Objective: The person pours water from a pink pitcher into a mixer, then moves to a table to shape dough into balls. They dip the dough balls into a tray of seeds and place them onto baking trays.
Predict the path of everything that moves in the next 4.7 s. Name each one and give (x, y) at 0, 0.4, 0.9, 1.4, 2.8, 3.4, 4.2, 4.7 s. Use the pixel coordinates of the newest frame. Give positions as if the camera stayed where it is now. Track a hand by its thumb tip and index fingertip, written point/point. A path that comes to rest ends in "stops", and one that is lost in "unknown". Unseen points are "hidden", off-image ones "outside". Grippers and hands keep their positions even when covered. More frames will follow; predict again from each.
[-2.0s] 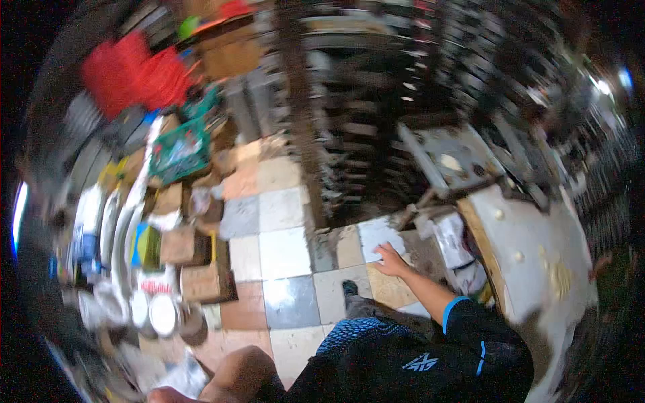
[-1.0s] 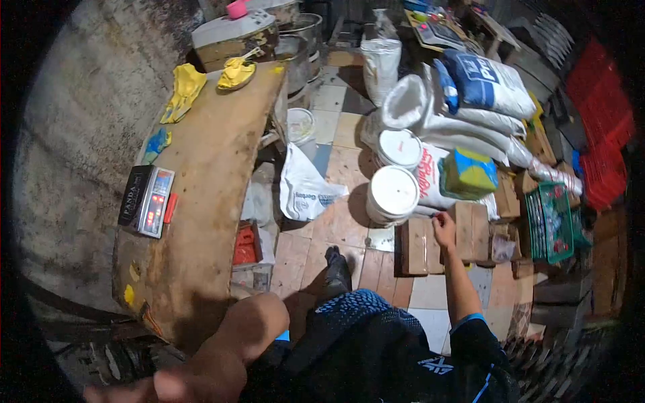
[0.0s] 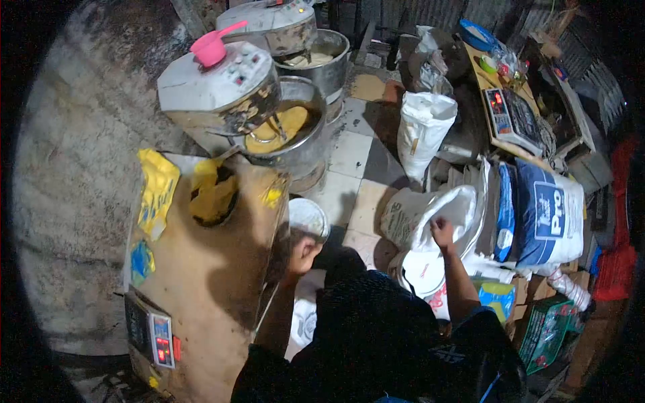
pink plastic pitcher: (209, 48) (209, 48) (209, 48) (209, 48) (328, 35) (327, 41) stops
left hand: (317, 249)/(318, 247) (319, 254)/(321, 255) (322, 189)/(325, 187) (380, 150)/(379, 152) (355, 98)/(354, 106) (359, 102)/(360, 107) (360, 109)/(361, 115) (359, 106)/(360, 114)
right hand: (433, 219)/(434, 223) (396, 64)/(398, 65) (239, 4)/(239, 6) (216, 32)/(221, 39) (336, 24)/(335, 29) (335, 29)/(335, 34) stops

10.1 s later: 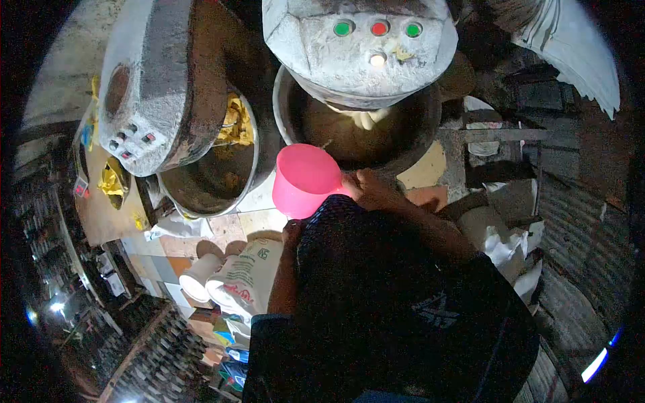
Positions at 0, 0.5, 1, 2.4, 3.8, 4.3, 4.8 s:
pink plastic pitcher: (307, 180) (307, 181) (306, 182) (306, 184) (306, 186) (266, 177) (96, 144)
left hand: (301, 218)/(300, 218) (299, 217)/(297, 218) (301, 218)/(299, 218) (301, 217)/(297, 219) (300, 219)/(297, 219) (290, 231)/(288, 232) (284, 266)/(287, 269)
right hand: (346, 184)/(337, 179) (344, 182)/(335, 176) (343, 183)/(334, 174) (342, 181)/(334, 175) (345, 187)/(344, 183) (310, 182)/(318, 178) (99, 131)/(116, 130)

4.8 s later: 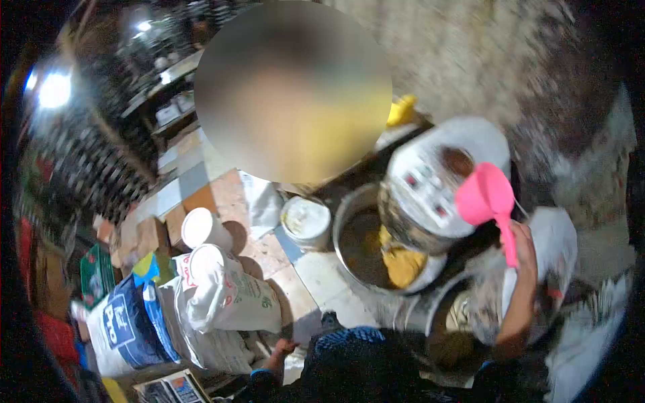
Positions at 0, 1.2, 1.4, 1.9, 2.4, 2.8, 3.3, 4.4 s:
left hand: (299, 340)/(293, 342) (124, 113)/(132, 101) (99, 122)/(91, 113) (99, 107)/(94, 99) (123, 73)/(125, 62) (129, 64)/(131, 58) (135, 61)/(136, 57) (160, 90)/(159, 88)
right hand: (512, 217)/(502, 222) (265, 38)/(267, 33) (209, 44)/(209, 40) (180, 45)/(180, 42) (203, 30)/(203, 29) (180, 38)/(179, 37) (194, 38)/(194, 37) (171, 83)/(170, 82)

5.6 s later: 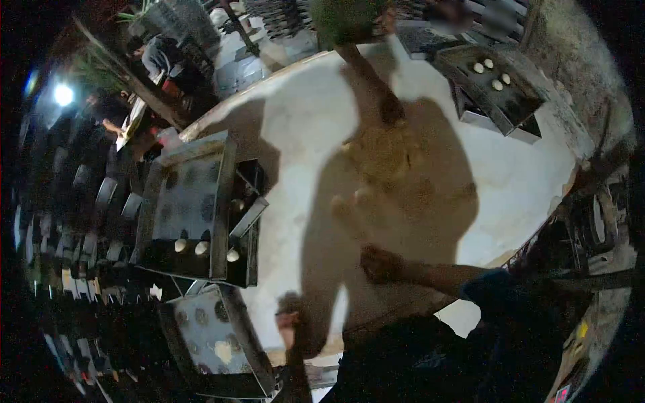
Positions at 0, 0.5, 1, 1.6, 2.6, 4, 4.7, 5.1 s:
pale dough ball: (371, 262) (375, 265) (351, 298) (352, 285) (338, 294) (224, 347) (149, 265) (161, 242)
left hand: (282, 303)/(276, 304) (302, 312)/(298, 305) (297, 316)/(271, 310) (290, 330)/(278, 327) (298, 328)/(288, 325) outside (311, 394)/(313, 391) outside/(308, 401)
right hand: (357, 266)/(357, 257) (370, 272)/(369, 266) (341, 310)/(340, 301) (342, 297)/(344, 292) (343, 303)/(331, 284) (222, 347)/(214, 349) (150, 280)/(140, 269) (163, 249)/(151, 243)

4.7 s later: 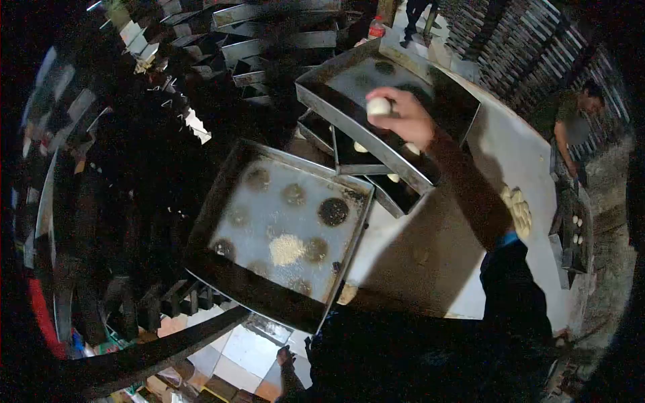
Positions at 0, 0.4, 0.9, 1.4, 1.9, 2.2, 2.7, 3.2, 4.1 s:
pale dough ball: (379, 107) (344, 97) stops
pale dough ball: (420, 256) (420, 256) (420, 256) (428, 254) (418, 229) (433, 255) (399, 264) (346, 274) (316, 250)
left hand: (285, 344)/(286, 342) (277, 351)/(278, 349) (283, 339)/(287, 338) (256, 306)/(258, 300) (210, 314)/(211, 315) (243, 291)/(238, 294) (396, 282)/(394, 265) (357, 268)/(348, 257) (257, 307)/(241, 304)
right hand: (371, 118)/(368, 98) (346, 104)/(337, 87) (427, 242)/(433, 227) (422, 247)/(425, 237) (407, 231)/(409, 226) (427, 252)/(427, 248) (410, 264)/(412, 247) (360, 280)/(353, 253) (327, 240)/(311, 227)

